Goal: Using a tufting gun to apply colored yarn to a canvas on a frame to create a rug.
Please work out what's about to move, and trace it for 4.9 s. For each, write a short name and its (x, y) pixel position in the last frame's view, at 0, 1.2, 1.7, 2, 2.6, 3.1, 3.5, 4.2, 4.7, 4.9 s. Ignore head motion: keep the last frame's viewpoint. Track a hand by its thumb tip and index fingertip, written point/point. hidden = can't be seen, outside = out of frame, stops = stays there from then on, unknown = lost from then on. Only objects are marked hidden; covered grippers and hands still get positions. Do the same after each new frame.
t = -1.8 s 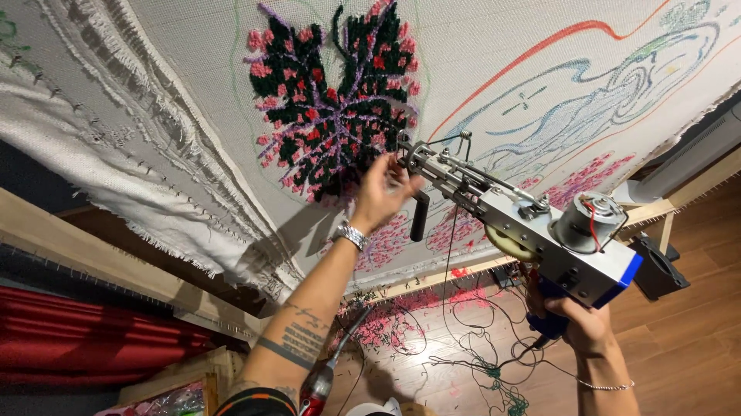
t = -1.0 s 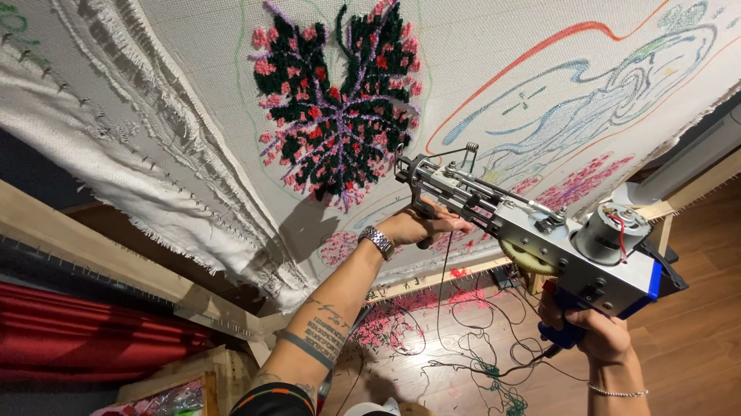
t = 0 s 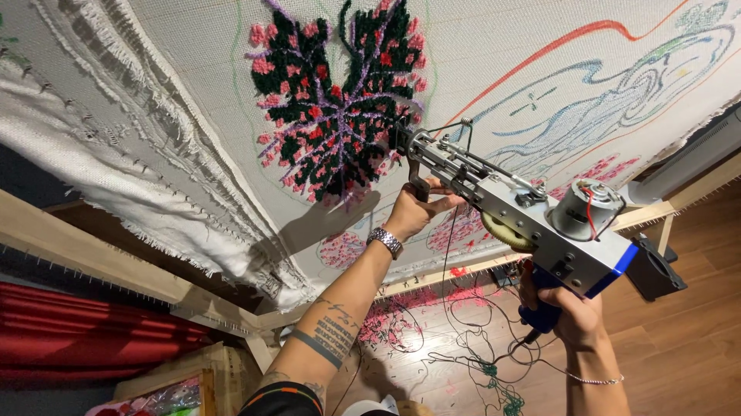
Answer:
silver and blue tufting gun: (533, 226) (467, 198) (473, 203) (514, 206) (546, 237) (533, 221) (514, 206) (492, 195) (473, 203) (475, 200)
left hand: (456, 201)/(445, 191) (412, 166)/(397, 156) (420, 167)/(398, 158) (435, 185)/(439, 175) (464, 206)/(460, 208) (461, 199)/(461, 205) (449, 186)/(438, 193) (432, 169)/(422, 174) stops
right hand: (547, 295)/(536, 272) (463, 257)/(469, 239) (469, 261)/(470, 246) (515, 269)/(510, 248) (551, 302)/(543, 279) (537, 287)/(525, 261) (518, 269)/(510, 245) (487, 258)/(483, 237) (474, 268)/(481, 246) (483, 260)/(487, 241)

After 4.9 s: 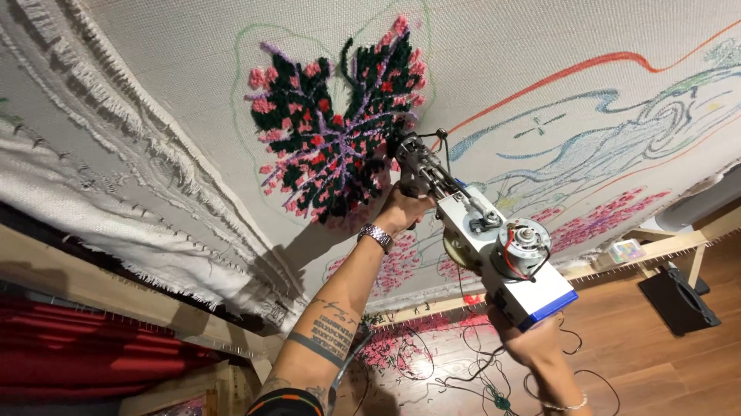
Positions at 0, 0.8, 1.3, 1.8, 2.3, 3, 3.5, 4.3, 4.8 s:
silver and blue tufting gun: (486, 239) (477, 235) (561, 256) (581, 280) (592, 291) (588, 295) (562, 289) (509, 249) (490, 241)
left hand: (438, 199)/(426, 204) (438, 202)/(432, 196) (464, 235)/(475, 229) (463, 259)/(481, 251) (438, 212)/(430, 206) (394, 169)/(393, 163) (461, 245)/(447, 222) (443, 214)/(440, 212) (435, 207)/(426, 199)
right hand: (492, 308)/(497, 288) (510, 297)/(508, 262) (587, 330)/(581, 305) (598, 362)/(591, 324) (604, 375)/(591, 337) (598, 385)/(588, 345) (570, 374)/(562, 337) (516, 329)/(515, 304) (482, 316)/(489, 294)

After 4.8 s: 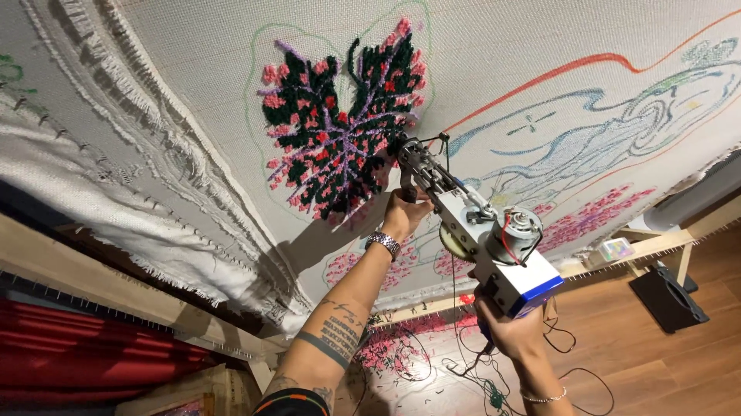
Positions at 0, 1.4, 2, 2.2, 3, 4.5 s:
silver and blue tufting gun: (486, 233) (516, 237) (575, 264) (591, 272) (604, 285) (563, 283)
left hand: (432, 203)/(423, 195) (447, 209)/(450, 205) (463, 246)/(484, 229) (445, 236)/(451, 208) (394, 152)/(391, 147) (403, 168)/(409, 134)
right hand: (480, 303)/(487, 282) (540, 304)/(548, 277) (593, 340)/(586, 306) (613, 356)/(598, 322) (626, 377)/(607, 341) (572, 367)/(556, 335)

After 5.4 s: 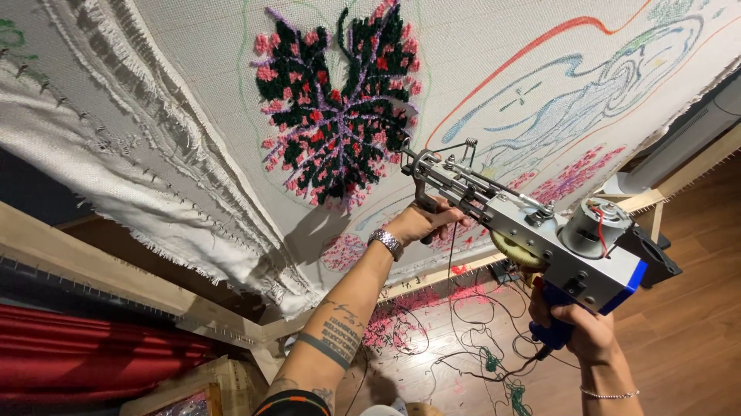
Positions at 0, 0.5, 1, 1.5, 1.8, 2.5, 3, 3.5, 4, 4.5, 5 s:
silver and blue tufting gun: (540, 239) (536, 227) (527, 217) (470, 199) (476, 202) (473, 208) (530, 216) (554, 234) (546, 226) (524, 208) (494, 204)
left hand: (463, 212)/(459, 224) (467, 208)/(458, 212) (460, 197)/(456, 200) (422, 172)/(415, 177) (424, 168)/(408, 182) (421, 169)/(410, 178) (459, 193)/(463, 199) (474, 206)/(474, 212) (467, 199)/(461, 212) (459, 188)/(461, 195) (443, 179)/(429, 189)
right hand: (562, 312)/(542, 290) (550, 297)/(532, 269) (535, 283)/(513, 250) (479, 264)/(479, 247) (472, 264)/(472, 248) (474, 274)/(476, 259) (541, 290)/(526, 258) (569, 310)/(549, 279) (554, 294)/(531, 265) (533, 275)/(521, 248) (493, 263)/(487, 243)

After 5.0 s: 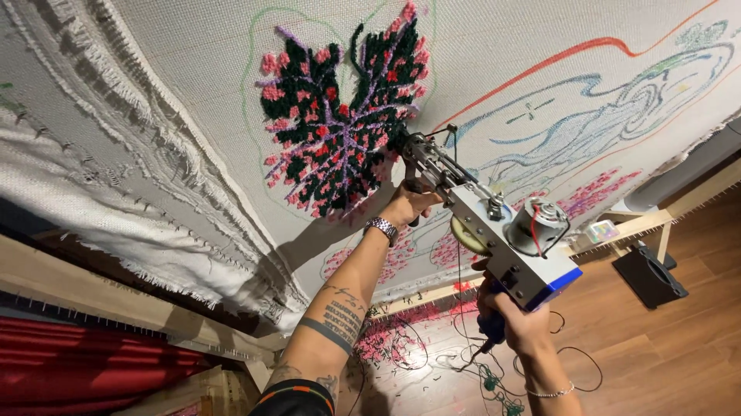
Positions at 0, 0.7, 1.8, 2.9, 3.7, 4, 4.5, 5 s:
silver and blue tufting gun: (496, 229) (481, 220) (571, 253) (502, 231) (469, 227) (460, 226) (467, 227) (524, 240)
left hand: (444, 196)/(429, 205) (431, 186)/(431, 184) (480, 220)/(484, 225) (440, 200)/(430, 204) (424, 189)/(411, 200) (420, 188)/(412, 198) (422, 183)/(406, 183) (449, 208)/(443, 216)
right hand: (492, 296)/(487, 274) (478, 291)/(479, 272) (586, 338)/(559, 306) (509, 306)/(497, 277) (468, 297)/(469, 278) (461, 296)/(467, 277) (467, 301)/(468, 281) (528, 317)/(527, 295)

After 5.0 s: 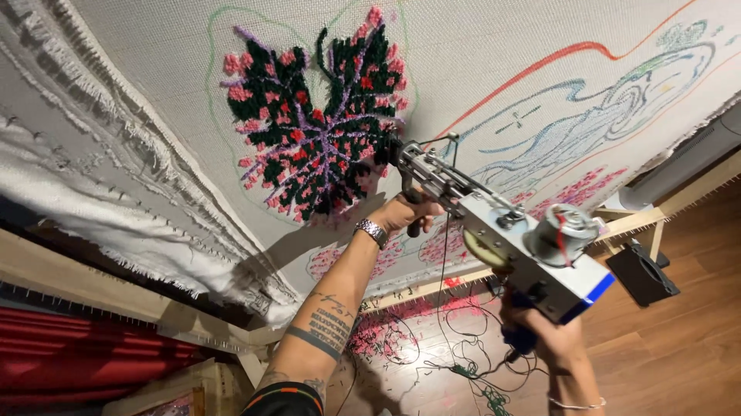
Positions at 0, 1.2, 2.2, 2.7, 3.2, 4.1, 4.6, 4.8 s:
silver and blue tufting gun: (514, 237) (368, 296) (347, 303) (343, 306) (341, 311) (341, 330) (341, 339) (342, 339)
left hand: (439, 205)/(434, 214) (314, 286)/(319, 294) (299, 303)/(304, 298) (293, 304)/(299, 301) (288, 310)/(298, 310) (285, 335)/(297, 331) (284, 346)/(294, 337) (289, 345)/(293, 337)
right hand: (517, 314)/(517, 292) (401, 157)/(403, 137) (400, 147)/(405, 144) (389, 141)/(394, 137) (395, 155)/(402, 150) (389, 157)/(392, 141) (385, 165)/(389, 144) (382, 173)/(385, 161)

